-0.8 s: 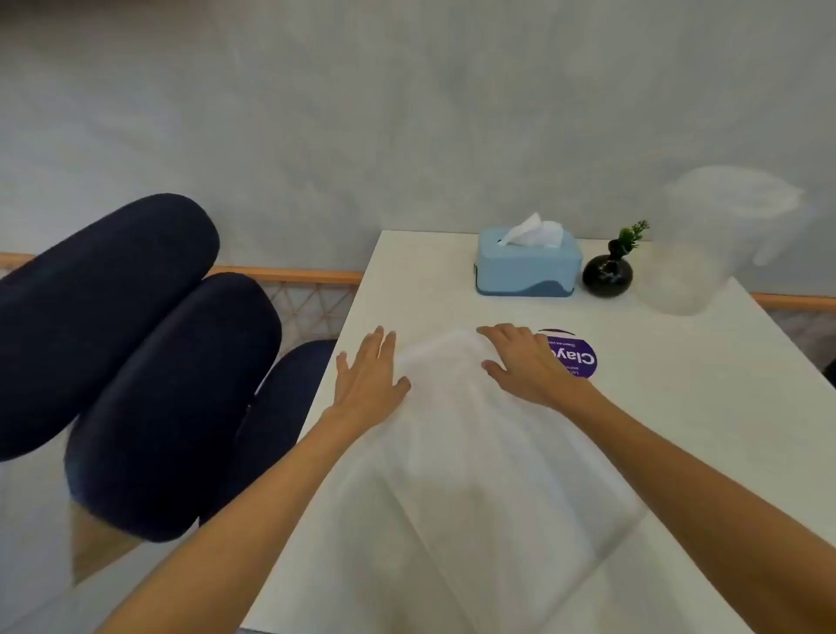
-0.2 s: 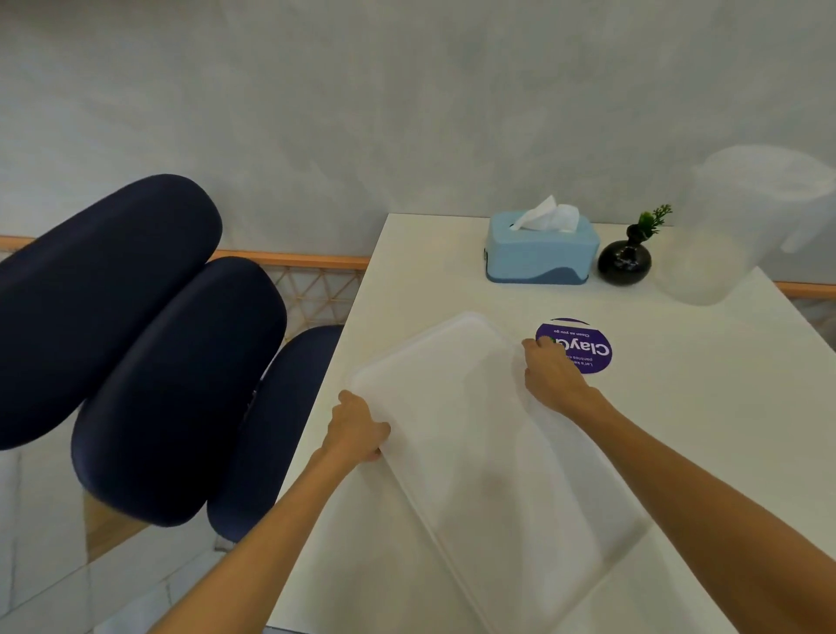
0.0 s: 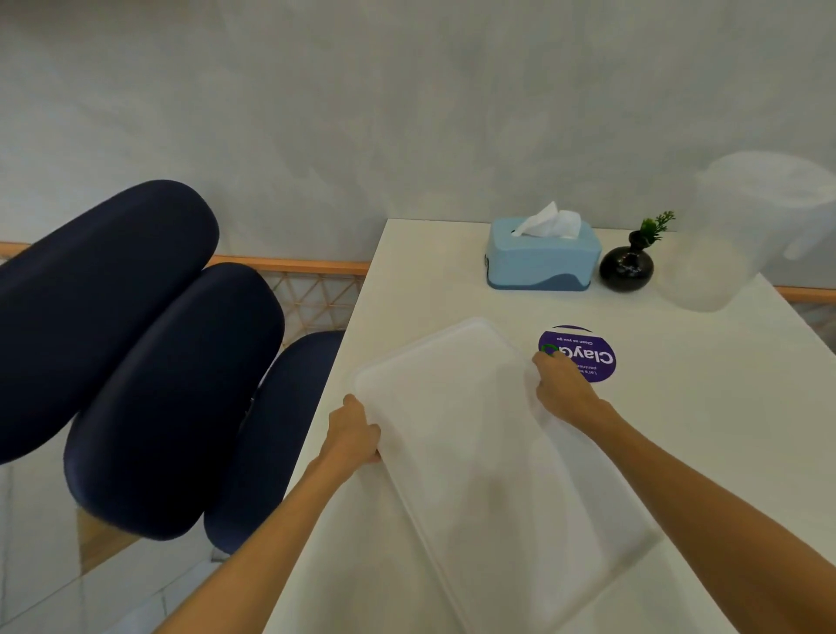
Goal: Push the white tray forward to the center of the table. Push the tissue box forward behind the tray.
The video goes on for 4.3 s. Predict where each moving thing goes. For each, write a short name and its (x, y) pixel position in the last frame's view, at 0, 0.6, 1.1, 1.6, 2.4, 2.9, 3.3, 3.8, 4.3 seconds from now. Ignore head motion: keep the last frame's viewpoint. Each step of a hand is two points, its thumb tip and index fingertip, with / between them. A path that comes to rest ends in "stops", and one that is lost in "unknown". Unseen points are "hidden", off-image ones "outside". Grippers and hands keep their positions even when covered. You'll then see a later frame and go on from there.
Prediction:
white plastic tray: (489, 471) (450, 414) (447, 415) (442, 397) stops
light blue tissue box: (542, 254) (542, 254) (542, 254) (542, 254) (514, 250) (443, 238) (435, 230) (435, 220) (435, 216)
left hand: (371, 431)/(364, 416) (360, 342)/(364, 343) (369, 327)/(367, 320) (467, 252)/(460, 245) (486, 237)/(471, 250) (416, 225)/(408, 234) (407, 217)/(401, 225) (408, 206)/(401, 215) (407, 201)/(398, 217)
right hand: (550, 384)/(541, 367) (530, 373)/(535, 362) (524, 364)/(530, 355) (569, 279)/(576, 271) (556, 238)/(564, 240) (482, 224)/(489, 229) (470, 217)/(477, 224) (467, 205)/(477, 211) (467, 202)/(480, 218)

